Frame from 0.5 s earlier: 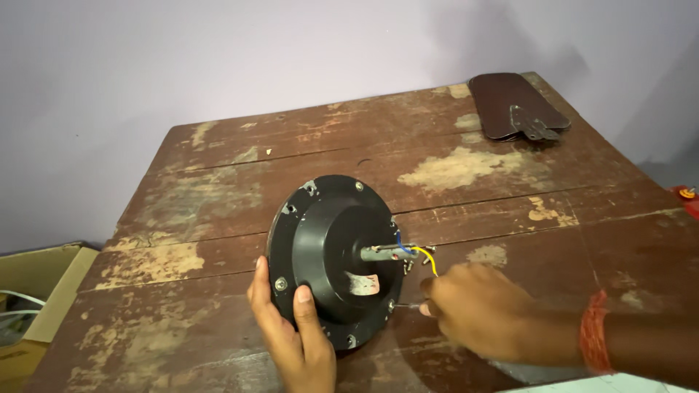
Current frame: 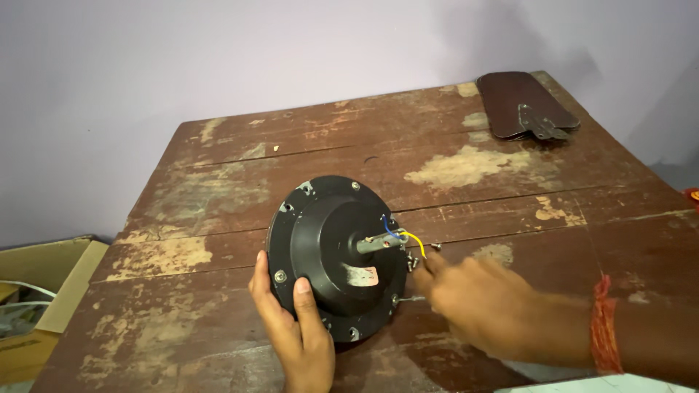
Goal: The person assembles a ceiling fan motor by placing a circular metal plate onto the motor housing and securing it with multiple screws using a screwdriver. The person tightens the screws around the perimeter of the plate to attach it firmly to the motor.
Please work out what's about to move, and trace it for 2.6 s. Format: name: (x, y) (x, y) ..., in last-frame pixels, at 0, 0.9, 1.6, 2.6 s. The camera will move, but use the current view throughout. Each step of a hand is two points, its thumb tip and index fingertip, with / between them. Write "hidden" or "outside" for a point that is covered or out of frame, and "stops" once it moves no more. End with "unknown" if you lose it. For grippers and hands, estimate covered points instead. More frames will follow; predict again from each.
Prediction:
small screwdriver: (424, 298) (435, 295) (409, 287) (411, 295)
right hand: (468, 323)/(433, 288) (453, 305)/(438, 288) (447, 301)/(447, 285) (453, 307)/(445, 291)

